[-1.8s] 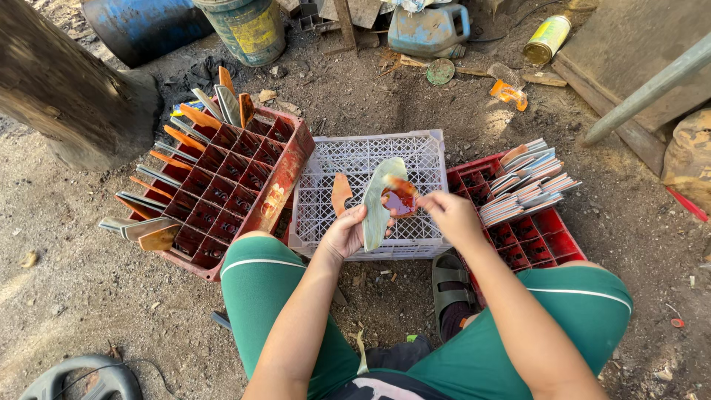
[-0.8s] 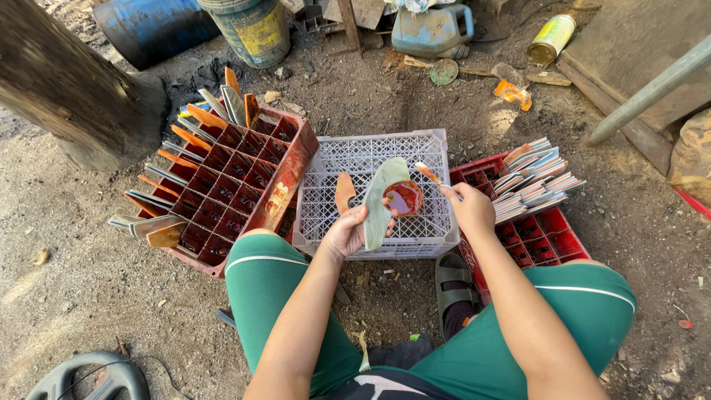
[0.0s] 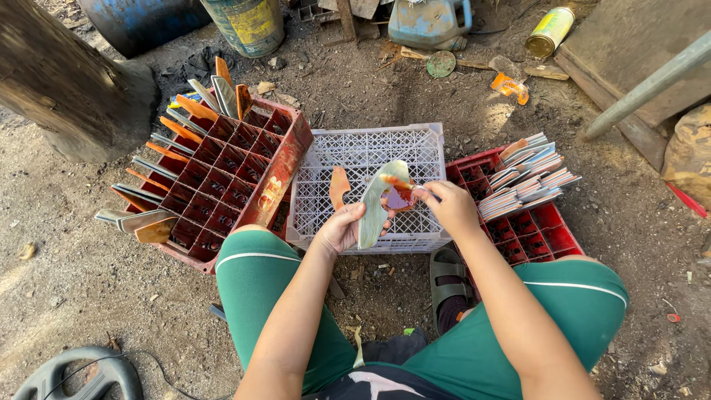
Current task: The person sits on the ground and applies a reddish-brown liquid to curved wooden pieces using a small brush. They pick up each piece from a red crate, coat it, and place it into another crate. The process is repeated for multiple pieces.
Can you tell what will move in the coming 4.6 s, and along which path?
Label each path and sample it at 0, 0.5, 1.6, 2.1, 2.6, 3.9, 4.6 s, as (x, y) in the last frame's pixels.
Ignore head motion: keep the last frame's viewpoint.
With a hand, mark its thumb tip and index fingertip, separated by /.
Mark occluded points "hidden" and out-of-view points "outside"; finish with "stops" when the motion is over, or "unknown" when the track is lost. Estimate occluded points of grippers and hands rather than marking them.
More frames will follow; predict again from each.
grey-green curved wooden piece: (373, 201) (366, 198) (267, 156) (154, 210) (158, 197) (202, 88) (206, 114)
small blue-handled brush: (411, 189) (415, 186) (415, 199) (405, 200) (403, 206) (403, 206) hidden
left hand: (362, 204)/(384, 201) (353, 202)/(377, 195) (266, 172)/(284, 161) (164, 227)/(158, 213) (149, 222)/(145, 206) (211, 120)/(217, 116) (208, 138)/(224, 132)
right hand: (415, 193)/(425, 188) (420, 191)/(427, 190) (429, 203)/(435, 196) (421, 202)/(437, 193) (418, 177)/(433, 174) (365, 157)/(368, 149) (198, 104)/(202, 100)

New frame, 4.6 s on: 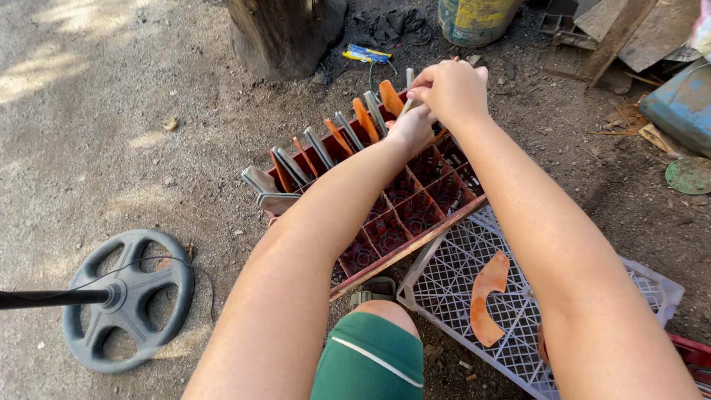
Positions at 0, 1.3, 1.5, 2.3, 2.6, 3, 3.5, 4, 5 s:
grey-green curved wooden piece: (409, 107) (410, 121) (410, 126) (453, 158) stops
small blue-handled brush: hidden hidden hidden (619, 380) (611, 374) (597, 354) (600, 356) (657, 384) outside
orange curved wooden piece: (484, 297) (484, 297) (484, 297) (498, 297) (502, 281) (497, 276) (521, 275) (542, 281) (540, 281)
left hand: (388, 126)/(406, 126) (383, 164)/(387, 153) (357, 184)/(371, 171) (512, 309)/(504, 278) (509, 312)/(483, 281) (499, 298)/(480, 285) (516, 295)/(511, 279) (534, 295)/(531, 287) (521, 274)/(537, 282)
right hand: (412, 95)/(418, 91) (416, 105)/(421, 101) (418, 99)/(423, 98) (638, 369)/(647, 362) (623, 393)/(637, 380) (609, 368)/(616, 364) (610, 364)/(615, 366) (672, 399)/(678, 395) outside

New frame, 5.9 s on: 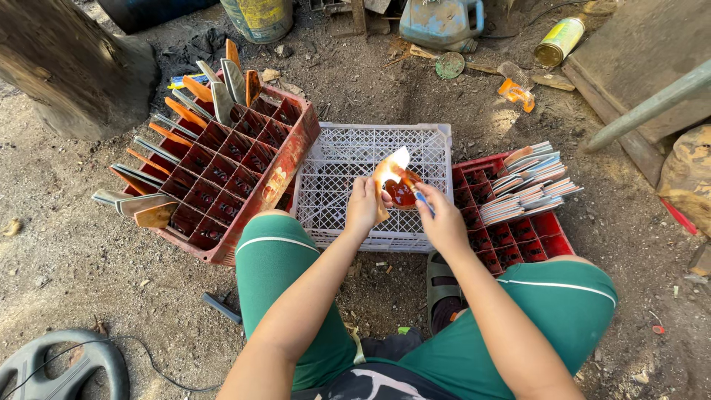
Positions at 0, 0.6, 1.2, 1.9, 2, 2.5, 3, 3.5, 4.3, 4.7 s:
small blue-handled brush: (416, 190) (421, 188) (413, 198) (430, 189) (419, 199) (439, 180) (416, 200) (433, 184) (449, 164) (446, 172)
left hand: (371, 178)/(377, 184) (374, 180)/(380, 186) (373, 177)/(376, 186) (361, 175)/(370, 184) (362, 175)/(371, 184) (369, 178)/(376, 189) (362, 176)/(376, 187) (361, 177)/(372, 185) (384, 184)/(382, 184) (380, 189)/(365, 163)
right hand: (420, 202)/(421, 188) (423, 200)/(423, 188) (427, 211)/(420, 205) (433, 203)/(432, 191) (427, 207)/(425, 195) (443, 194)/(444, 183) (420, 203)/(419, 192) (435, 198)/(436, 186) (456, 186)/(450, 177) (452, 190)/(449, 180)

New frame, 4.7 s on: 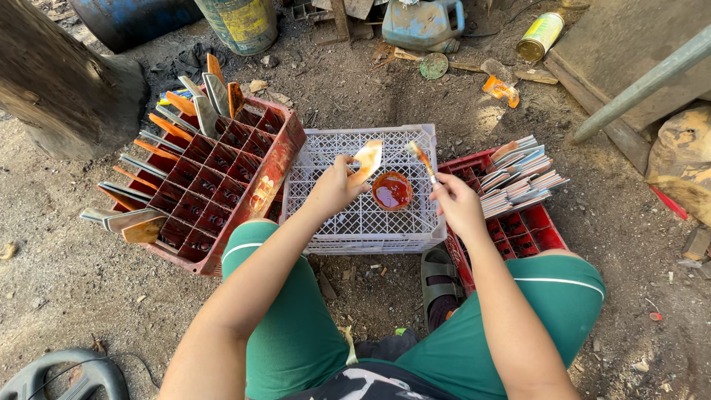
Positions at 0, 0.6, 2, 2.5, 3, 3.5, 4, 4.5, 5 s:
small blue-handled brush: (429, 169) (414, 179) (419, 181) (426, 180) (415, 187) (433, 180) (396, 195) (428, 176) (430, 176)
orange curved wooden piece: (364, 166) (379, 174) (383, 178) (381, 177) (375, 175) (377, 162) (374, 169) (379, 173) (378, 166)
left hand: (366, 189)/(351, 165) (364, 201)/(363, 182) (366, 205)/(366, 187) (369, 210)/(360, 184) (364, 202)/(355, 178) (370, 195)/(358, 169) (360, 176)/(362, 188) (363, 179)/(365, 187) (357, 174)/(357, 184)
right hand: (435, 187)/(433, 177) (416, 195)/(415, 183) (422, 195)/(423, 185) (431, 190)/(432, 178) (416, 198)/(415, 190) (440, 194)/(442, 181) (402, 205)/(401, 192) (430, 191)/(433, 181) (436, 190)/(436, 179)

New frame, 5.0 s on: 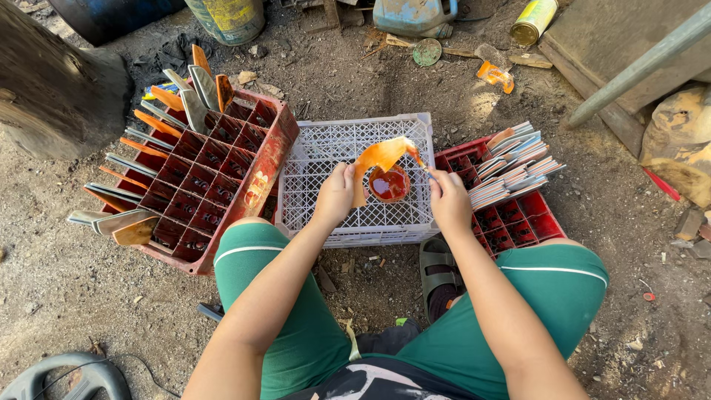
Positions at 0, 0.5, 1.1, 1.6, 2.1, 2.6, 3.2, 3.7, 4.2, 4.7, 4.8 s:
small blue-handled brush: (425, 168) (411, 180) (425, 169) (436, 156) (425, 165) (436, 155) (422, 166) (392, 202) (410, 190) (396, 199) (412, 189)
orange curved wooden piece: (372, 159) (365, 161) (368, 162) (365, 155) (372, 164) (389, 187) (399, 211) (373, 184) (377, 184) (381, 191) (384, 191)
left hand: (351, 167)/(352, 178) (344, 163)/(358, 171) (346, 165)/(357, 172) (347, 167)/(355, 177) (376, 177)/(384, 182) (373, 208)/(391, 170) (373, 213)/(385, 198) (355, 212)/(351, 200) (354, 211)/(353, 202) (357, 211)/(359, 203) (357, 212)/(358, 204)
right hand: (432, 181)/(432, 171) (423, 187)/(413, 178) (429, 180)/(428, 169) (434, 176)/(436, 165) (404, 188)/(404, 187) (431, 178)/(430, 187) (425, 185)/(423, 192) (407, 210)/(408, 206) (414, 202)/(417, 200) stops

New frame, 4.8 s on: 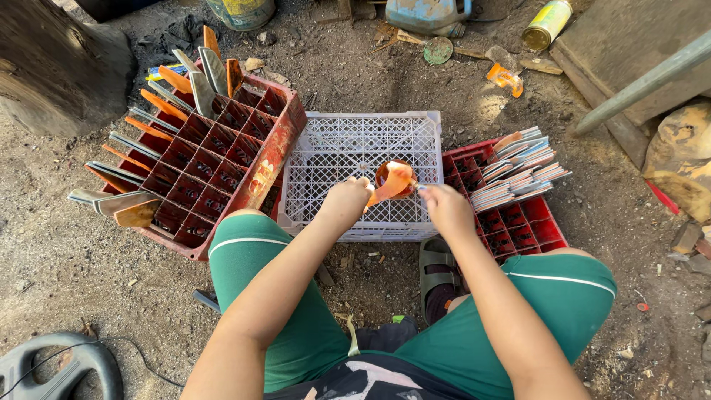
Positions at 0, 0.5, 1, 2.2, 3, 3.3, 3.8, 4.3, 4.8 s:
small blue-handled brush: (418, 186) (402, 198) (416, 194) (391, 196) (421, 178) (416, 178) (404, 191) (400, 184) (418, 179)
orange curved wooden piece: (389, 186) (382, 184) (382, 184) (377, 174) (377, 189) stops
left hand: (360, 206)/(362, 198) (357, 205)/(359, 197) (353, 209)/(354, 197) (358, 202)/(355, 193) (364, 186)/(382, 188) stops
right hand: (419, 195)/(423, 192) (412, 206)/(416, 202) (426, 198)/(429, 192) (409, 199)/(409, 193) (418, 189)/(420, 183) (415, 192)/(418, 185) (410, 194)/(412, 188) (406, 193)/(407, 191) (427, 184)/(416, 192)

